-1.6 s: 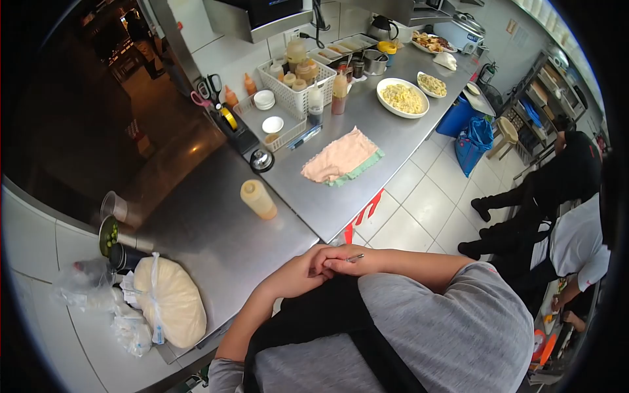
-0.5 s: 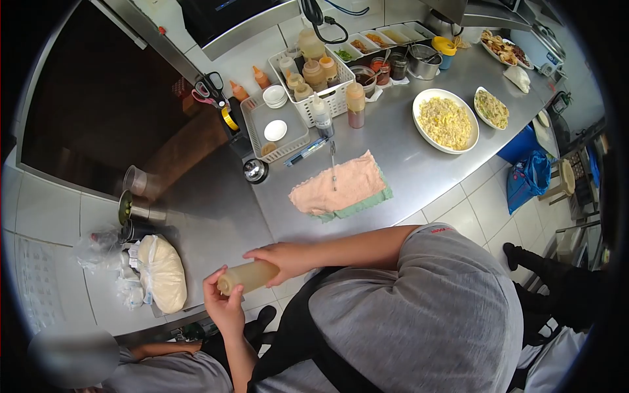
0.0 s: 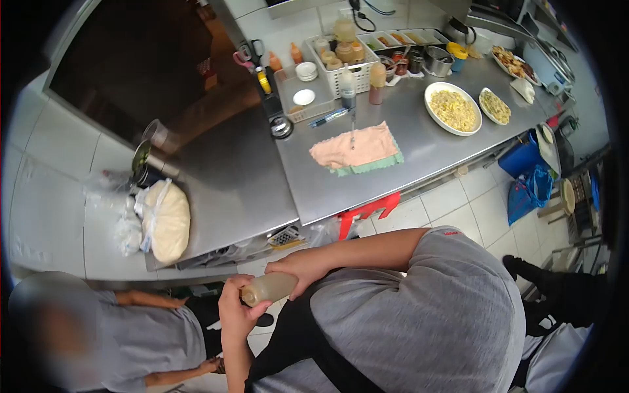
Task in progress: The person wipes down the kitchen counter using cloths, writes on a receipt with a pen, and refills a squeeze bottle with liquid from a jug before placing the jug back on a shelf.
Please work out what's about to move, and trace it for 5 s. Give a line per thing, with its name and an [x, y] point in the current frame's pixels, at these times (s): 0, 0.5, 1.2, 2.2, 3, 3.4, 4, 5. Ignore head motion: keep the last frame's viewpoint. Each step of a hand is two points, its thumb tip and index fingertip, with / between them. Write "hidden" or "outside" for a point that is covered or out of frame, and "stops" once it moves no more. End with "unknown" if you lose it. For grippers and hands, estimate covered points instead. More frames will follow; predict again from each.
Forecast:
translucent squeeze bottle: [270, 288] [252, 354] [234, 390] outside outside outside outside hidden
clear squeeze bottle nozzle cap: [249, 296] [233, 368] outside outside outside outside outside hidden
left hand: [274, 304]/[246, 287] [252, 377]/[223, 364] outside outside outside stops
right hand: [296, 301]/[271, 279] [277, 360]/[250, 348] [243, 392]/outside outside outside outside outside [221, 376]/[222, 375]

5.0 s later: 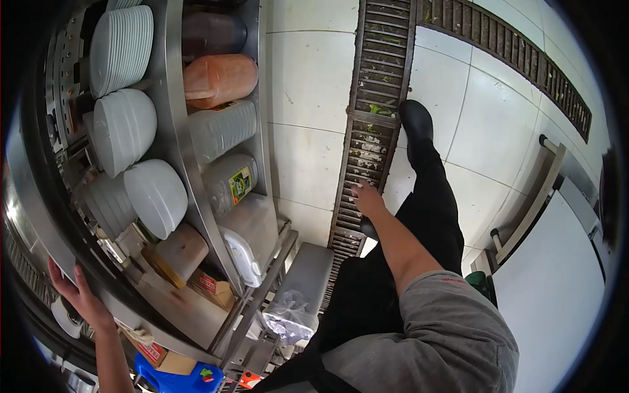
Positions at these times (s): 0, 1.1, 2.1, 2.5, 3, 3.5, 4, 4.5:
dark oil bottle with yellow cap: hidden outside [303, 25] [275, 15] stops
large translucent sauce jug: hidden hidden outside outside outside outside outside [358, 8]
left hand: [70, 266]/[53, 256] [91, 282]/[61, 291] unknown
right hand: [356, 201]/[355, 190] [216, 21]/[231, 5] [312, 55]/[320, 51] [313, 17]/[315, 18] [166, 7]/[164, 3] outside outside [329, 9]/[345, 12]

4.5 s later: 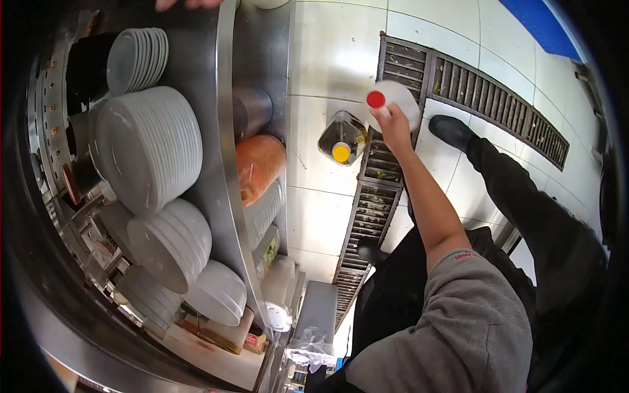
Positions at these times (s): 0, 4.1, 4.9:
large translucent sauce jug: [395, 108] [497, 335] hidden
red jug cap: [375, 99] [507, 327] hidden
left hand: [214, 392]/outside [462, 343]/[492, 341] unknown
right hand: [372, 111]/[385, 114] [502, 335]/[494, 333] [500, 338]/[484, 336]

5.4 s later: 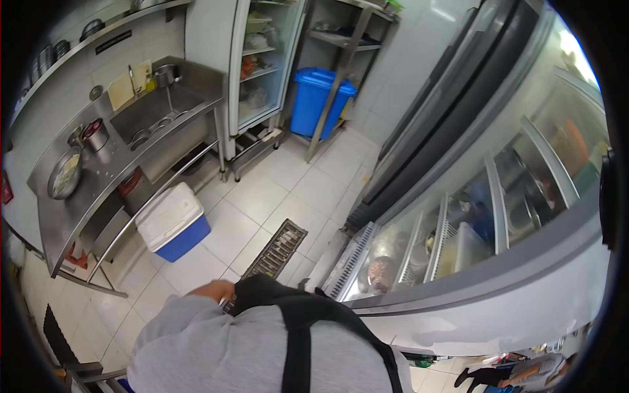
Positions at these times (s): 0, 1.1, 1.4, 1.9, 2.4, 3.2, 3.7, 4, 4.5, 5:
left hand: [235, 299]/[231, 291] [258, 249]/[268, 243] [274, 342]/[288, 343] outside outside unknown
right hand: [365, 328]/[366, 336] [223, 386]/[213, 387] [188, 389]/[180, 386] outside unknown

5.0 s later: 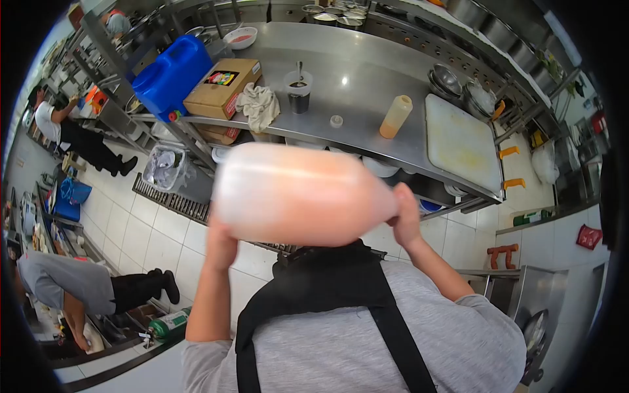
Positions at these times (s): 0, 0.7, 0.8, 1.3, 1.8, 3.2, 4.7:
large translucent sauce jug: [303, 195] [344, 209] [373, 210] [468, 143] [471, 125] [444, 115] [446, 114]
red jug cap: hidden [315, 184] [340, 189] [482, 109] [497, 94] [367, 126] hidden
left hand: [228, 224]/[233, 184] [284, 199]/[277, 167] [332, 201]/[339, 159] [482, 115]/[471, 104] [497, 98]/[495, 93] [371, 133]/[366, 119] unknown
right hand: [398, 192]/[395, 203] [335, 205]/[347, 201] [358, 207]/[370, 200] [476, 125]/[477, 129] [487, 108]/[485, 113] [424, 101]/[421, 94] [424, 100]/[421, 96]

